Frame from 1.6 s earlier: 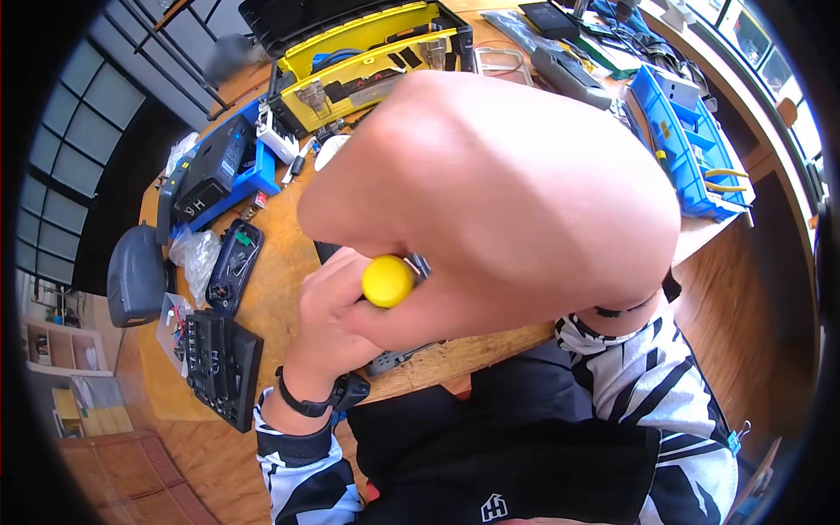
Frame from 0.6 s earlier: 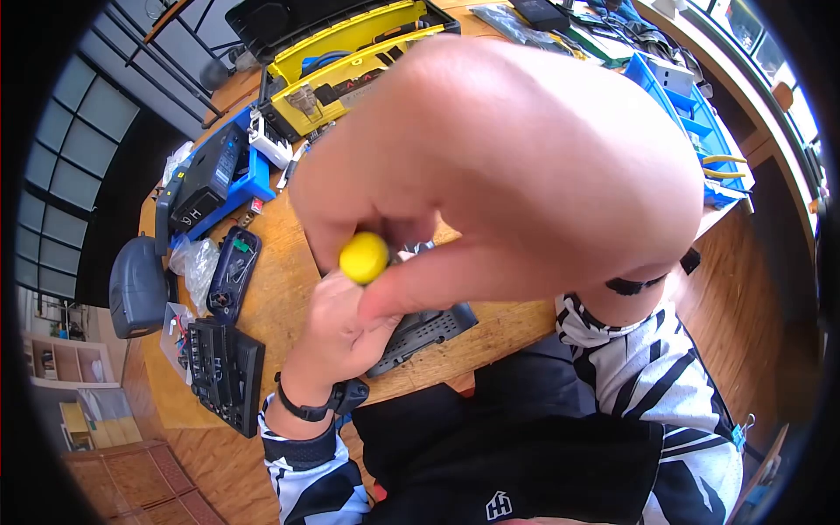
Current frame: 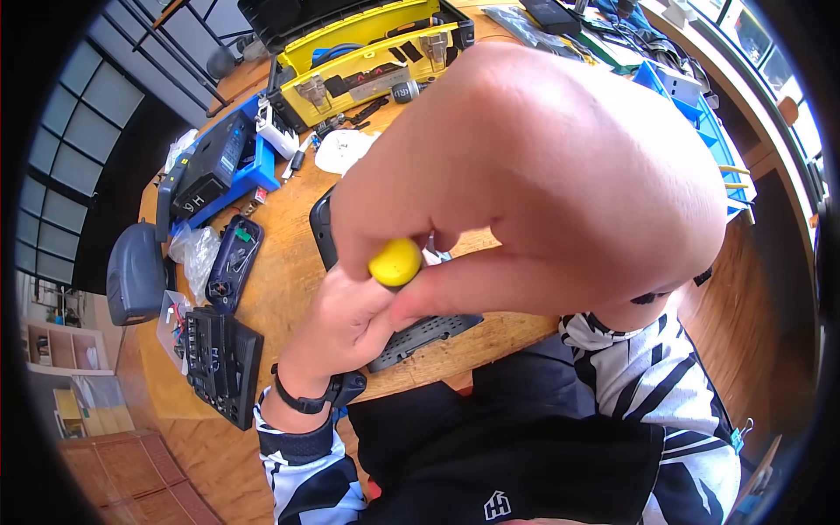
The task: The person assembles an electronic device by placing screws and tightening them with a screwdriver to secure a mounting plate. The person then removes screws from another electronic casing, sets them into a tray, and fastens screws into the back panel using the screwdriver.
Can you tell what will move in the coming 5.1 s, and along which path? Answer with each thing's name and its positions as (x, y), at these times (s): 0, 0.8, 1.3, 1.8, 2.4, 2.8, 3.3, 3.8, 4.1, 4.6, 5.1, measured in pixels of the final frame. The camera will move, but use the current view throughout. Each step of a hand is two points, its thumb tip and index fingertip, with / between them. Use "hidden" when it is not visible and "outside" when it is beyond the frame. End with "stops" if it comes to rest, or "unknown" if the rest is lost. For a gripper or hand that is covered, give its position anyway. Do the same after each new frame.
green and yellow screwdriver: (395, 266) (396, 289) (420, 283) (420, 280) (413, 283) (423, 282) (418, 281) (421, 286) (422, 288) (416, 270) (346, 177)
left hand: (406, 298)/(421, 277) (412, 304)/(425, 285) (420, 307)/(423, 294) (415, 299)/(422, 288) (418, 303)/(418, 302) (419, 303)/(424, 295) (418, 302)/(422, 295) (415, 304)/(420, 297) (413, 303)/(423, 296) (410, 300)/(415, 308) (345, 224)/(344, 210)
right hand: (409, 304)/(385, 260) (430, 292)/(382, 262) (429, 352)/(386, 272) (441, 304)/(395, 249) (433, 301)/(344, 250) (437, 321)/(390, 259) (420, 338)/(374, 268) (436, 315)/(386, 269) (442, 335)/(391, 275) (412, 317)/(386, 250) (352, 146)/(332, 114)

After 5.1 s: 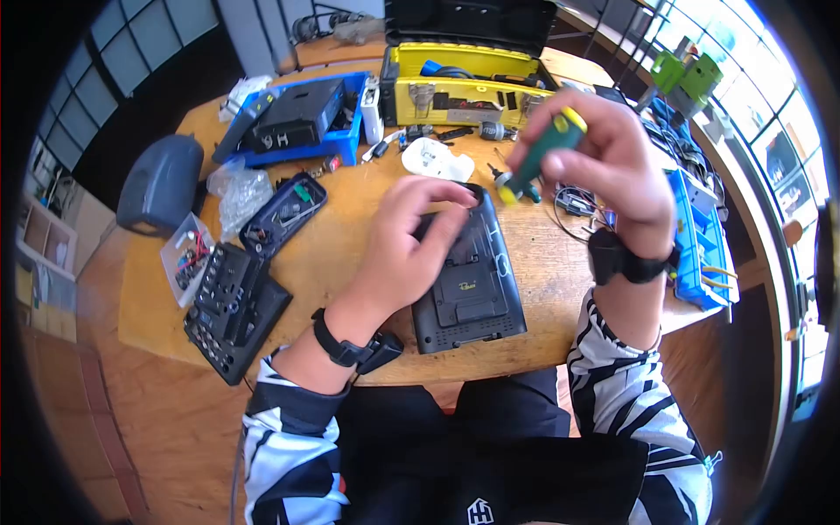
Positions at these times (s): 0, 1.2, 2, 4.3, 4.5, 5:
green and yellow screwdriver: (518, 181) (490, 159) (514, 151) (530, 206) stops
left hand: (459, 217)/(458, 205) (431, 209)/(450, 208) (419, 196)/(439, 200) stops
right hand: (540, 164)/(523, 134) (501, 153)/(502, 146) (550, 144)/(537, 133) (556, 179)/(532, 154) stops

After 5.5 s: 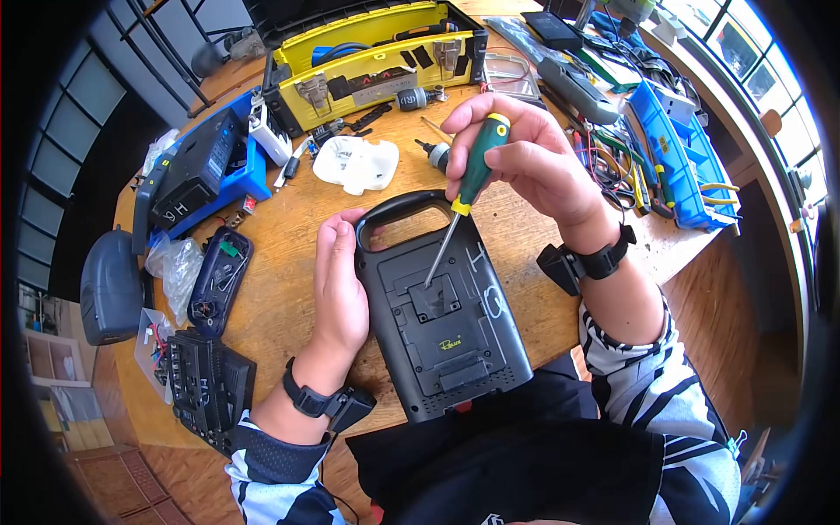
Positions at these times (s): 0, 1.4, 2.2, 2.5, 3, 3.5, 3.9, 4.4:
green and yellow screwdriver: (465, 198) (471, 194) (472, 215) (486, 209) (479, 210) (475, 198) (468, 190) (462, 195)
right hand: (489, 151)/(448, 127) (493, 148)/(451, 119) (498, 177)/(463, 135) (510, 167)/(474, 127) (505, 169)/(466, 129) (496, 149)/(461, 116) (486, 141)/(457, 115) (472, 141)/(453, 146)

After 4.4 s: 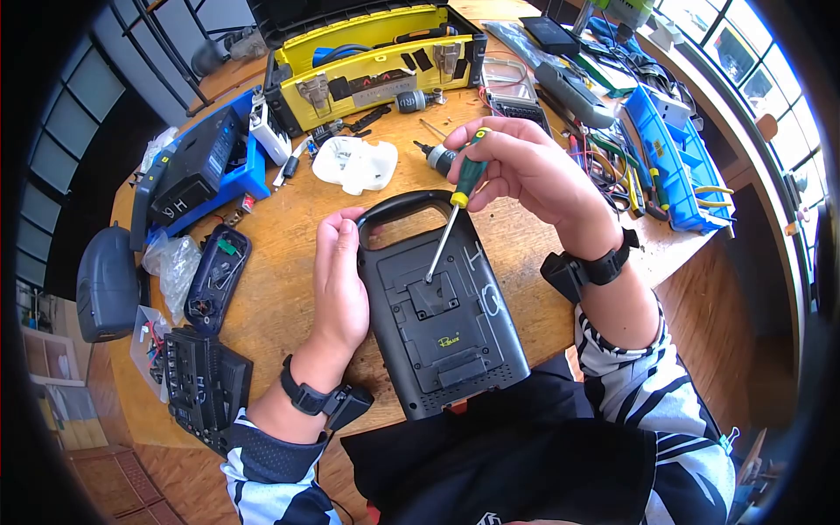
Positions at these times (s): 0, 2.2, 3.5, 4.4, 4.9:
green and yellow screwdriver: (461, 196) (458, 199) (440, 196) (363, 190) (379, 193)
left hand: (340, 219)/(363, 213) (341, 220)/(364, 211) (380, 242)/(394, 238) (407, 275)/(407, 258) (407, 278)/(404, 264)
right hand: (471, 143)/(452, 147) (462, 152)/(448, 153) (430, 164)/(446, 89) (393, 206)/(398, 122) (390, 242)/(423, 140)

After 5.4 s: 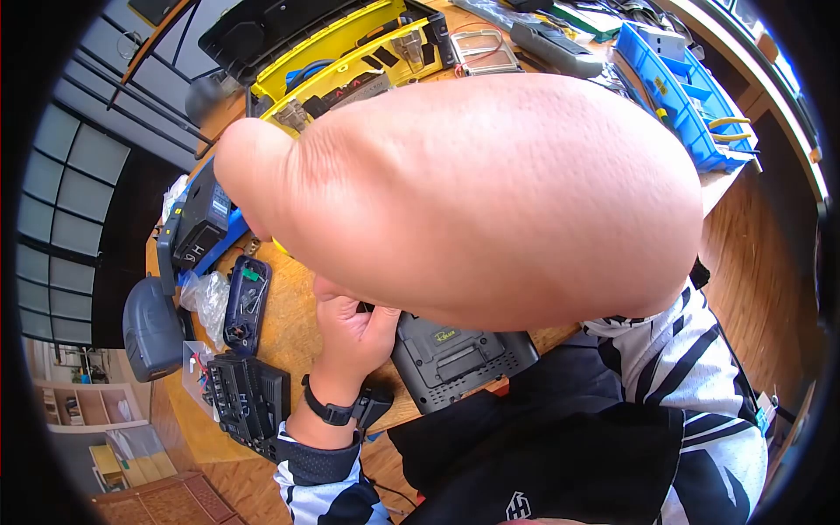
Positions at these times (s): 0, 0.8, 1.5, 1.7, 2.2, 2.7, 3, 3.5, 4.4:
green and yellow screwdriver: (280, 245) (296, 250) (312, 254) (303, 252) (325, 231) (328, 228) (337, 217) (328, 232) (352, 232)
left hand: (402, 284)/(396, 282) (392, 302)/(373, 268) (399, 278)/(400, 264) (399, 280)/(399, 266) (397, 274)/(405, 265) (390, 273)/(398, 268) (407, 274)/(415, 271) stops
right hand: (318, 291)/(283, 211) (434, 302)/(356, 186) (332, 256)/(336, 198) (312, 250)/(342, 189) (341, 241)/(355, 187) (321, 237)/(375, 169) (350, 254)/(393, 181) (307, 290)/(343, 218) (278, 289)/(301, 224)

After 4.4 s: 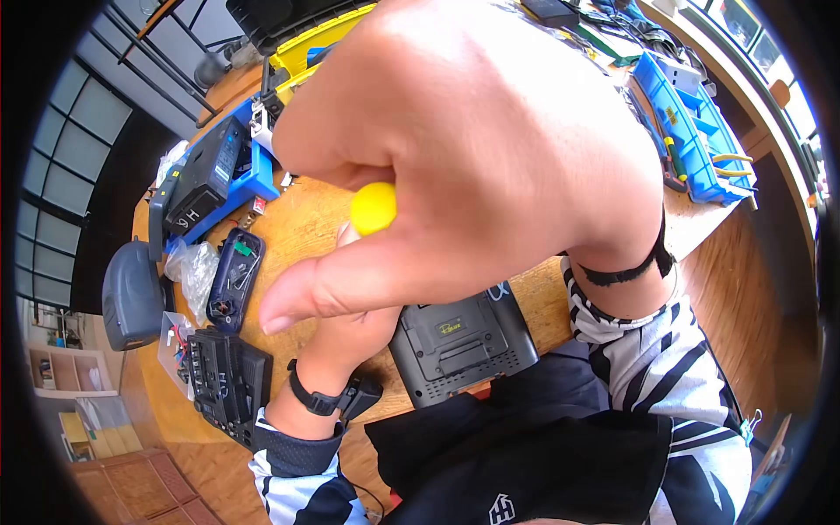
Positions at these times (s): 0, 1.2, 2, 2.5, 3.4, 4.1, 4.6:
green and yellow screwdriver: (374, 210) (404, 221) (380, 235) (387, 182) (400, 207) (422, 229) (409, 231)
right hand: (310, 251)/(341, 187) (369, 236)/(325, 203) (361, 214)/(325, 184) (358, 191)/(397, 139) (347, 229)/(376, 167) (408, 271)/(387, 190) (395, 258)/(339, 197)

